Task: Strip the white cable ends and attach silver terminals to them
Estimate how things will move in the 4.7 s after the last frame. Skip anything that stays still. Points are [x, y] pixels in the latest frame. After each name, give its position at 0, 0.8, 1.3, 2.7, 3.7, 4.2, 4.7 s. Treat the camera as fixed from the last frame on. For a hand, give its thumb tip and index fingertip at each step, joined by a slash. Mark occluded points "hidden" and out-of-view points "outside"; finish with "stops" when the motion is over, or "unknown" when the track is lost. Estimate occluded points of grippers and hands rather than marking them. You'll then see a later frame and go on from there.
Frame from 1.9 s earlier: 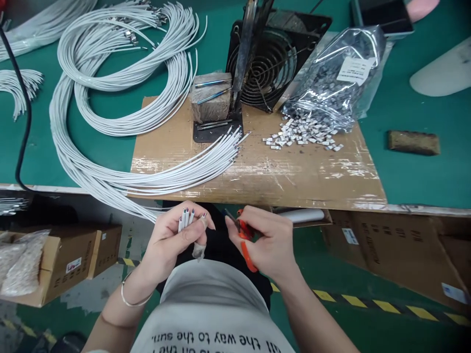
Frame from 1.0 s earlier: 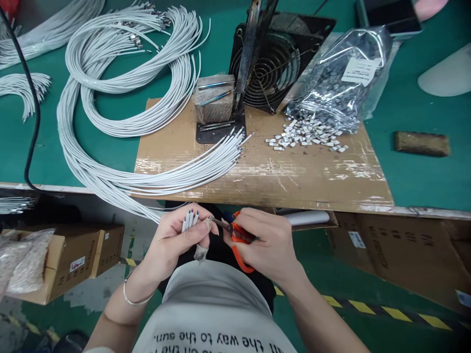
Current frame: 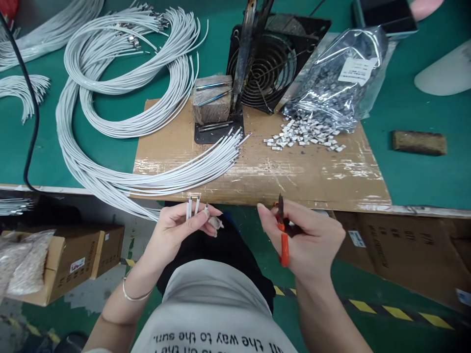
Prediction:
orange-handled scissors: [283, 227] [264, 221] [252, 242] [275, 233] [269, 234] [251, 240] [251, 240]
small bunch of white cables: [193, 210] [207, 231] [204, 229] [209, 214] [205, 226] stops
left hand: [213, 210]/[219, 214] [227, 231]/[216, 236] [225, 225]/[227, 229] [222, 214]/[224, 211] [227, 220]/[231, 227] [223, 220]/[225, 226] [223, 220]/[225, 227]
right hand: [253, 205]/[278, 235] [234, 209]/[238, 228] [227, 238]/[259, 250] [250, 214]/[278, 243] [237, 220]/[253, 236] [241, 230]/[266, 254] [241, 228]/[260, 254]

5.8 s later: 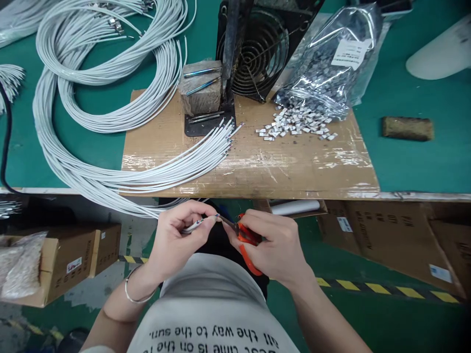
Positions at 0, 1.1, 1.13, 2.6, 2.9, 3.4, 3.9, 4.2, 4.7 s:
orange-handled scissors: [244, 234] [237, 233] [234, 232] [241, 236] [241, 237] [269, 231] [268, 224] [247, 220] [262, 208]
small bunch of white cables: [194, 226] [192, 220] [192, 220] [188, 228] [188, 228] [196, 213] [201, 216] [198, 225] [199, 225]
left hand: [214, 218]/[217, 222] [216, 214]/[219, 216] [215, 215]/[218, 217] [209, 219]/[214, 224] [210, 219]/[215, 223] [214, 213]/[222, 219] [213, 215]/[205, 219] [216, 223]/[207, 227] [217, 225]/[208, 231]
right hand: [235, 223]/[258, 246] [228, 220]/[240, 247] [229, 219]/[242, 246] [227, 227]/[259, 244] [228, 229]/[260, 245] [248, 212]/[283, 243] [238, 213]/[239, 220] [218, 217]/[215, 219] [231, 202]/[238, 221]

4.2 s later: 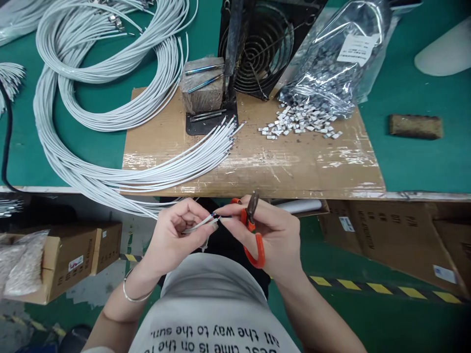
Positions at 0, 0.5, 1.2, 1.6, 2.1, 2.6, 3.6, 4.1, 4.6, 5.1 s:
orange-handled scissors: [249, 220] [265, 207] [273, 203] [258, 226] [242, 231] [242, 232] [240, 228] [239, 228] [294, 209] [267, 223]
small bunch of white cables: [199, 225] [201, 225] [203, 216] [199, 209] [200, 210] [200, 212] [201, 212] [200, 216] [201, 214] [199, 211]
left hand: [217, 223]/[208, 227] [219, 225]/[210, 231] [217, 217]/[216, 229] [216, 208]/[211, 217] [218, 211]/[211, 215] [217, 213]/[211, 218] [219, 215]/[211, 220] [221, 216]/[214, 222] [214, 217]/[214, 222] [213, 212]/[213, 219]
right hand: [220, 216]/[217, 218] [233, 201]/[240, 221] [243, 197]/[247, 219] [232, 215]/[251, 232] [232, 222]/[255, 246] [236, 223]/[255, 247] [232, 213]/[244, 236] [232, 212]/[240, 239] [265, 194]/[278, 224] [241, 206]/[253, 226]

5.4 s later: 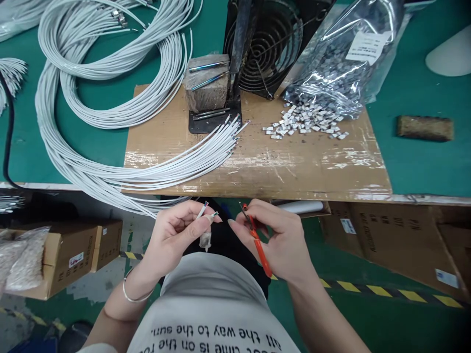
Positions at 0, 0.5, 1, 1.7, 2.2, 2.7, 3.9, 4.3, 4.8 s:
orange-handled scissors: [255, 234] [258, 226] [304, 186] [239, 240] [241, 239] [254, 234] [250, 228] stops
small bunch of white cables: [202, 212] [201, 223] [198, 224] [198, 226] [199, 226] [199, 223] [199, 221] [199, 222] [200, 225]
left hand: [215, 215]/[215, 221] [221, 224]/[209, 231] [219, 225]/[214, 237] [218, 224]/[216, 229] [219, 224]/[218, 228] [215, 223]/[209, 229] [216, 226]/[205, 233] stops
right hand: [229, 219]/[245, 235] [229, 216]/[238, 240] [260, 184]/[277, 216] [220, 235]/[254, 251] [230, 234]/[257, 256] [230, 219]/[246, 244] [219, 225]/[213, 228] stops

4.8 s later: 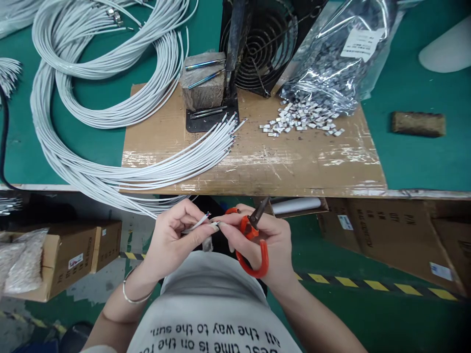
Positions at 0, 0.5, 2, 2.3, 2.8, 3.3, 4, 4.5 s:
orange-handled scissors: [249, 227] [241, 231] [238, 230] [235, 234] [235, 233] [235, 234] [246, 233] [226, 234]
small bunch of white cables: [198, 224] [191, 224] [183, 218] [182, 219] [181, 219] [182, 219] [166, 213] [169, 216]
left hand: [217, 223]/[202, 231] [215, 230]/[201, 239] [206, 213]/[210, 230] [206, 217]/[208, 230] [208, 219]/[208, 231] [207, 222]/[209, 231] [195, 211]/[201, 225] [196, 214]/[200, 227]
right hand: [218, 222]/[211, 224] [213, 233]/[223, 245] [223, 221]/[250, 240] [221, 227]/[247, 244] [222, 226]/[248, 242] [225, 225]/[249, 245] [226, 214]/[245, 240] [218, 224]/[237, 246]

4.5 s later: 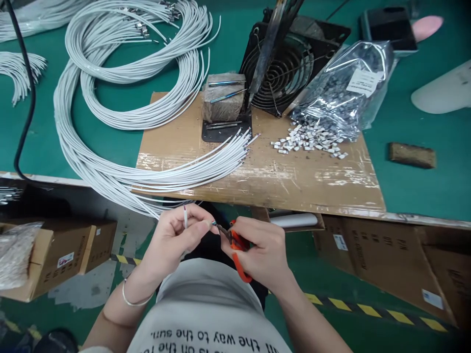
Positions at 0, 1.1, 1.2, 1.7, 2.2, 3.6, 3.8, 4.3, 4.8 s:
orange-handled scissors: [235, 241] [234, 243] [231, 243] [236, 240] [235, 240] [233, 241] [232, 242] [350, 254] [306, 239]
small bunch of white cables: [185, 219] [188, 222] [188, 223] [186, 220] [187, 220] [191, 224] [191, 225] [163, 223] [203, 217]
left hand: [215, 218]/[214, 232] [216, 223]/[217, 233] [217, 227]/[218, 235] [212, 219]/[213, 229] [213, 220]/[213, 231] [214, 215]/[214, 225] [213, 218]/[214, 227] [188, 212]/[192, 221] [217, 217]/[227, 220]
right hand: [227, 231]/[246, 254] [223, 232]/[239, 255] [225, 228]/[238, 255] [224, 227]/[243, 251] [229, 226]/[245, 252] [225, 234]/[243, 253] [228, 233]/[248, 255] [305, 219]/[305, 260] [278, 218]/[276, 249]

